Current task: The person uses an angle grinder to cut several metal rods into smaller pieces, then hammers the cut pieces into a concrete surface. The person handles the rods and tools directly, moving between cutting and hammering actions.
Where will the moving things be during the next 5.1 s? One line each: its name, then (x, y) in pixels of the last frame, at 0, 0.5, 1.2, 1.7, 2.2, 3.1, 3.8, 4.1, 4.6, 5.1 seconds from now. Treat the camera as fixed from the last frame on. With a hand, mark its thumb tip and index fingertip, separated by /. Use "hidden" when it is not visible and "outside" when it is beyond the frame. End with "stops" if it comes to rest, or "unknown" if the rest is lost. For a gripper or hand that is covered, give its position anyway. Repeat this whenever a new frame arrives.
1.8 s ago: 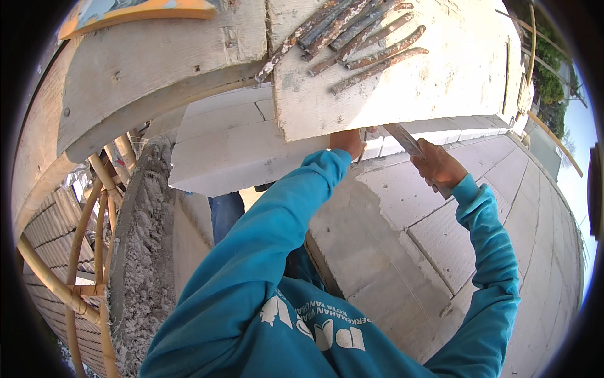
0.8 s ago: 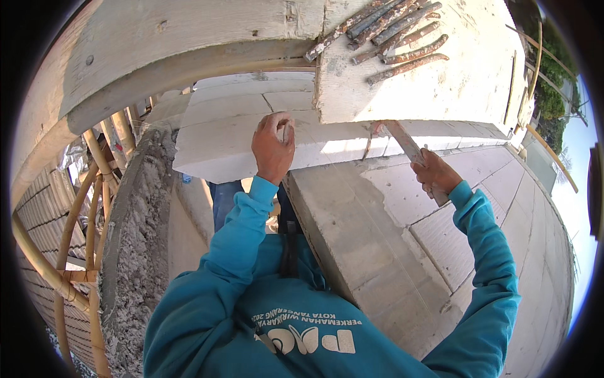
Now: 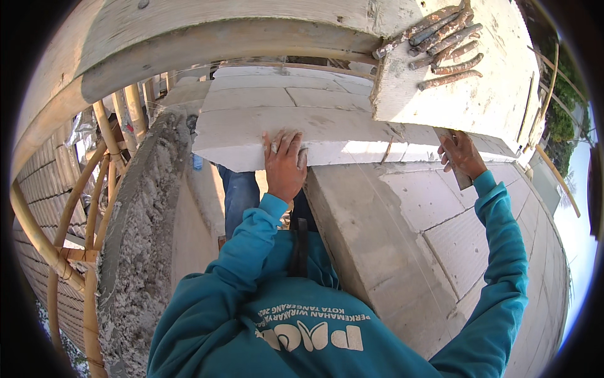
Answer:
claw hammer: (448, 146) (448, 142) (460, 145) (425, 138) (439, 131) (440, 126) (436, 129) (430, 136) (420, 157) (436, 156)
right hand: (443, 136)/(444, 136) (436, 144)/(439, 145) (440, 135)/(443, 133) (436, 158)/(441, 152) (439, 139)/(439, 139) (431, 139)/(439, 135) (431, 156)/(442, 153) (426, 166)/(437, 164) (423, 175)/(432, 171) (435, 176)/(444, 175)

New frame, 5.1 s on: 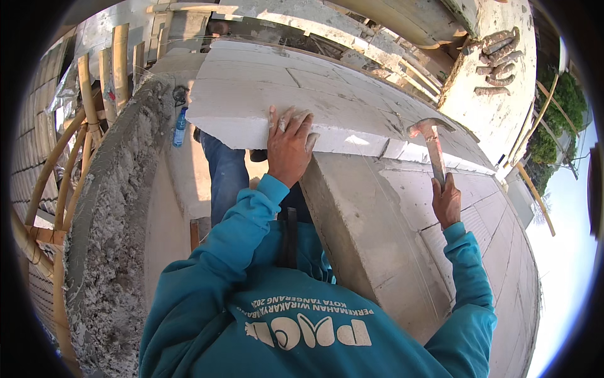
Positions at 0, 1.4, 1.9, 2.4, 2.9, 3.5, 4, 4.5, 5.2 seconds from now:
claw hammer: (436, 159) (416, 172) (422, 174) (430, 153) (438, 150) (412, 117) (296, 81) (261, 118) (267, 169)
left hand: (316, 134)/(312, 115) (318, 135)/(313, 117) (317, 136)/(312, 117) (317, 133)/(312, 114) (318, 134)/(313, 115) (315, 132)/(311, 111) (224, 140)/(218, 115) (167, 330)/(165, 333) outside
right hand: (432, 178)/(441, 178) (426, 188)/(433, 185) (427, 191)/(434, 188) (426, 175)/(435, 171) (430, 172)/(440, 168) (432, 141)/(431, 129) (326, 97)/(327, 89) (262, 156)/(274, 143) (270, 198)/(280, 187)

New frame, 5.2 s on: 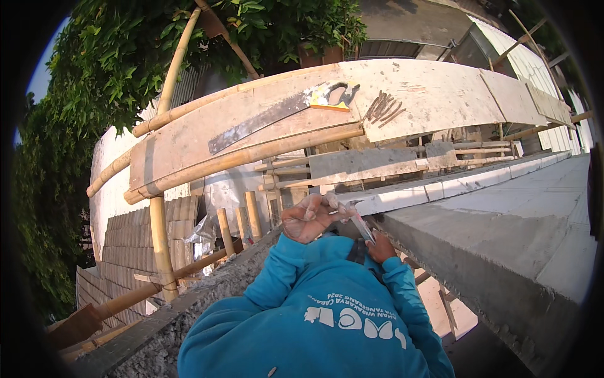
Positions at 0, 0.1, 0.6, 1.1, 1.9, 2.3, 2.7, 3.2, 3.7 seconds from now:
claw hammer: (360, 225) (360, 225) (359, 231) (368, 246) (380, 255) (377, 256) (379, 255) (378, 258) (383, 277)
short rusty metal rod: (373, 105) (373, 105) (373, 105) (373, 105) (373, 105) (376, 102) (377, 99) (369, 133) (431, 218)
left hand: (305, 215)/(305, 219) (305, 218)/(306, 222) outside (314, 250)/(341, 259) (352, 145)/(351, 135) (379, 114)/(372, 109) (372, 112)/(364, 108) (379, 136)/(379, 137) (422, 244)/(417, 228)
right hand: (366, 241)/(372, 236) (366, 241)/(371, 236) (366, 246)/(371, 237) (367, 252)/(373, 245) (380, 272)/(385, 268) (377, 271)/(383, 267) (377, 272)/(383, 268) (378, 273)/(383, 269) (380, 292)/(386, 287)

